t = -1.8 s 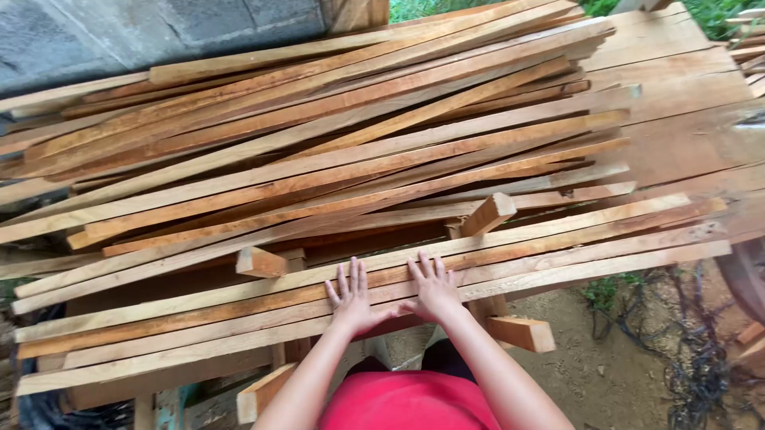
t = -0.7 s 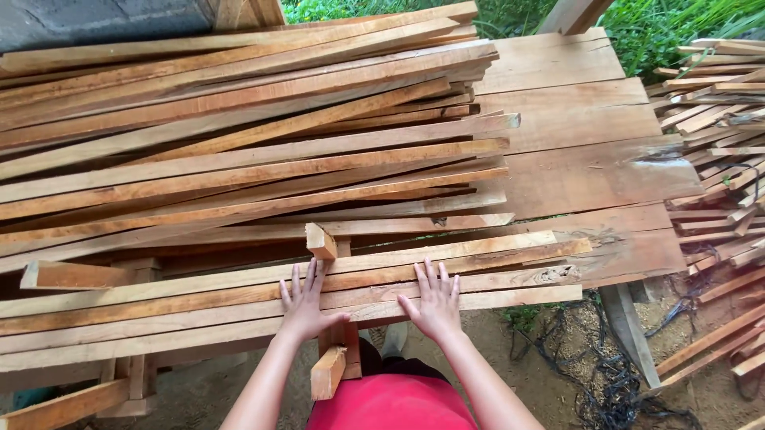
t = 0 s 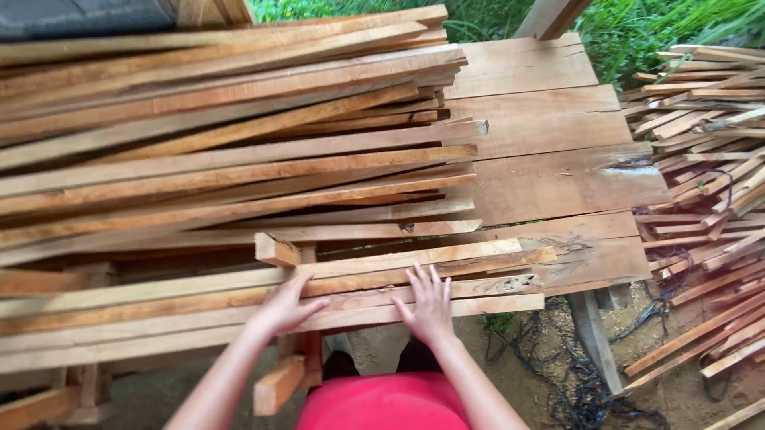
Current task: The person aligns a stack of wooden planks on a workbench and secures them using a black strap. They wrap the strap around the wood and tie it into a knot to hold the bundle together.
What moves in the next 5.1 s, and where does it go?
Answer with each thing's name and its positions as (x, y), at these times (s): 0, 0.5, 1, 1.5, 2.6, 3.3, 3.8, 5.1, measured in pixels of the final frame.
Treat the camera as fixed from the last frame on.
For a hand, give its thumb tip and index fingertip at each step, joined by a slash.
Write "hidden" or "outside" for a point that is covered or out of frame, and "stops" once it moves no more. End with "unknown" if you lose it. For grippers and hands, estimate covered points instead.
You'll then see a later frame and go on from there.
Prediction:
stack of long wooden planks: (263, 306) (263, 306) (313, 304) (300, 299) (276, 315) (287, 314) (295, 311) (307, 308)
left hand: (325, 303)/(312, 275) (418, 288)/(393, 257) (417, 289)/(396, 261) (421, 289)/(397, 260) (405, 278)/(389, 263) (397, 271)/(384, 273) (399, 270)/(389, 273) (421, 274)/(410, 263)
right hand: (393, 299)/(407, 272) (470, 287)/(474, 267) (458, 258)/(466, 259) (422, 249)/(440, 260) (396, 266)/(400, 274) (400, 273)/(405, 279) (420, 267)/(423, 275) (515, 227)/(521, 254)

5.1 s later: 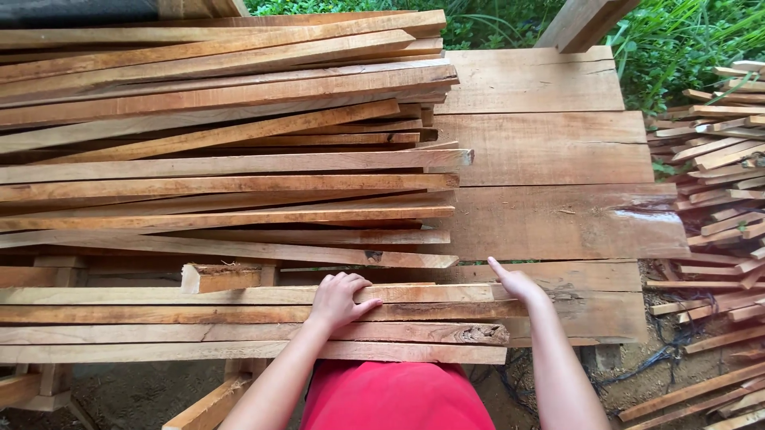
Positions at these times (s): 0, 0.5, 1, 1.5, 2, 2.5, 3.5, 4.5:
stack of long wooden planks: (253, 322) (253, 324) (255, 325) (252, 324) (256, 324) (257, 325) (249, 324) (238, 323)
left hand: (377, 300)/(369, 286) (373, 292)/(365, 286) (375, 291)/(364, 290) (375, 288)/(364, 291) (373, 279)/(366, 286) (371, 293)/(350, 290) (392, 285)/(372, 282) (373, 301)/(366, 284)
right hand: (491, 258)/(499, 285) (447, 258)/(463, 277) (442, 275)/(479, 282) (404, 281)/(437, 282) (407, 289)/(430, 288) (417, 287)/(425, 290) (445, 282)/(450, 285) (456, 276)/(466, 288)

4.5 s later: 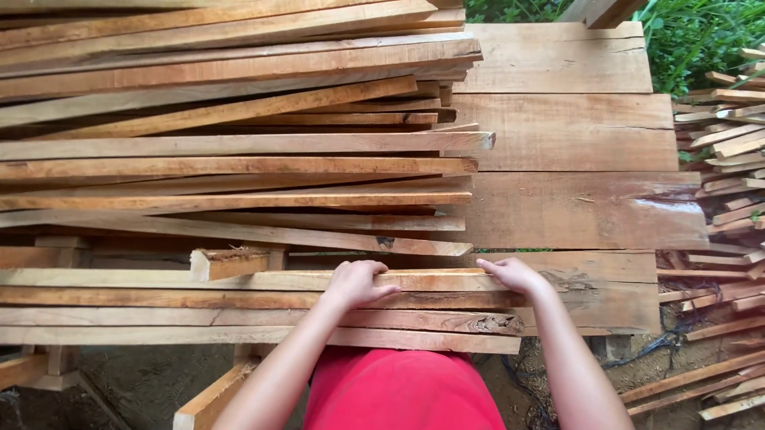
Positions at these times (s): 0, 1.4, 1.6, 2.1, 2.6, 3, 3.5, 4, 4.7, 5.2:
stack of long wooden planks: (257, 307) (262, 312) (269, 311) (267, 308) (273, 309) (271, 309) (270, 307) (268, 310) (274, 312) (264, 311)
left hand: (392, 289)/(385, 271) (374, 294)/(369, 276) (379, 292)/(372, 276) (381, 290)/(373, 273) (382, 289)/(375, 273) (379, 288)/(373, 274) stops
right hand: (476, 266)/(485, 278) (454, 256)/(468, 268) (480, 258)/(487, 264) (529, 282)/(534, 299) (500, 288)/(513, 307) (485, 298)/(494, 305) (525, 293)/(495, 300) (478, 300)/(497, 319) (435, 298)/(462, 308) (449, 308)/(468, 317)

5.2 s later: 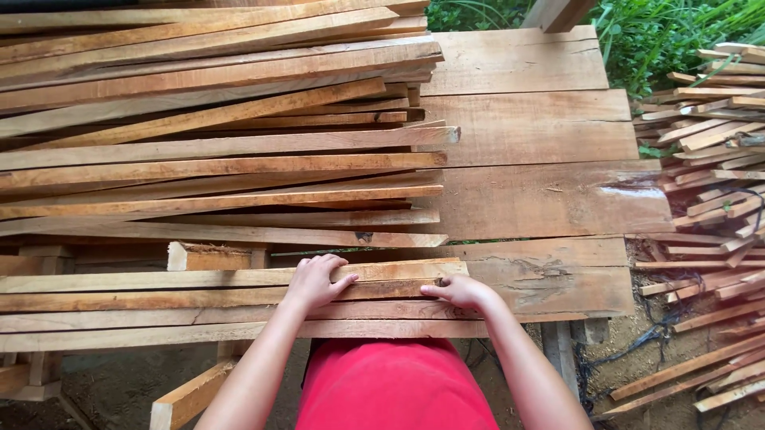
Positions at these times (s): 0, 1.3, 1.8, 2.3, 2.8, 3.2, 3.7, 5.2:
left hand: (351, 277)/(345, 265) (360, 298)/(348, 262) (358, 299)/(349, 263) (359, 296)/(348, 263) (362, 289)/(351, 261) (362, 284)/(352, 261) (360, 283)/(351, 262) (354, 276)/(345, 260)
right hand: (421, 292)/(442, 302) (469, 269)/(472, 252) (441, 238)/(440, 259) (465, 252)/(469, 257) (465, 272)/(464, 285) (472, 295)/(465, 294) (507, 285)/(473, 290) (465, 298)/(455, 294)

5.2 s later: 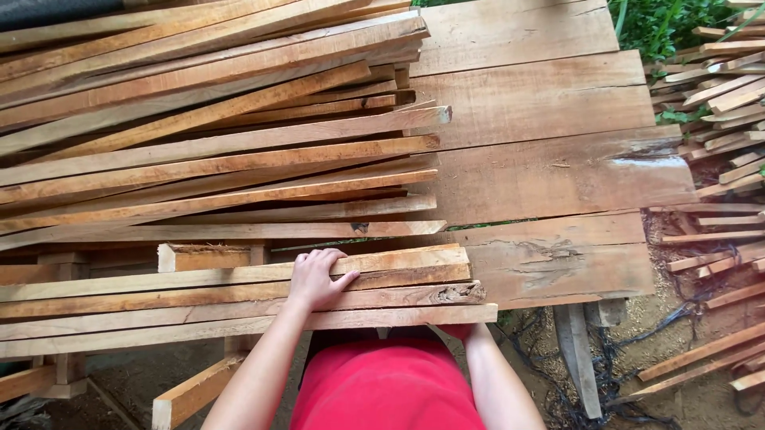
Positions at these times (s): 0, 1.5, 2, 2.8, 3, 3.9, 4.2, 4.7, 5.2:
right hand: (474, 291)/(463, 287) (463, 259)/(469, 280) (448, 270)/(456, 282) (445, 324)/(455, 309) (462, 322)/(480, 305) (546, 296)/(536, 283) (512, 286)/(499, 284) (492, 291)/(487, 286) (476, 266)/(475, 258)

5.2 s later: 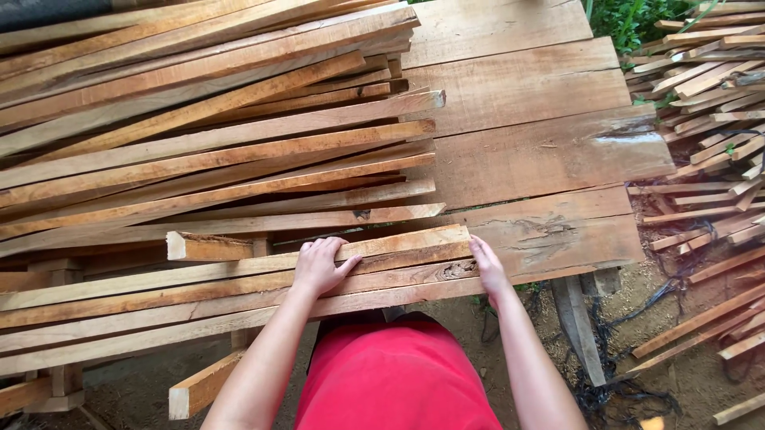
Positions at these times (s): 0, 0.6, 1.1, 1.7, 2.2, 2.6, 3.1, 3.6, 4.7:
stack of long wooden planks: (243, 294) (246, 291) (247, 289) (250, 290) (252, 290) (253, 292) (252, 292) (254, 293) (169, 293)
left hand: (355, 257)/(346, 245) (350, 252)/(342, 245) (350, 252)/(343, 243) (349, 254)/(343, 245) (352, 255)/(346, 247) (350, 255)/(345, 247) (349, 254)/(342, 247) (350, 252)/(342, 245) (187, 300)/(161, 266)
right hand: (472, 240)/(470, 236) (455, 239)/(462, 229) (470, 219)/(462, 219) (486, 232)/(471, 217) (472, 242)/(460, 227) (467, 237)/(459, 221) (459, 238)/(453, 219) (467, 242)/(459, 221) (269, 284)/(286, 245)

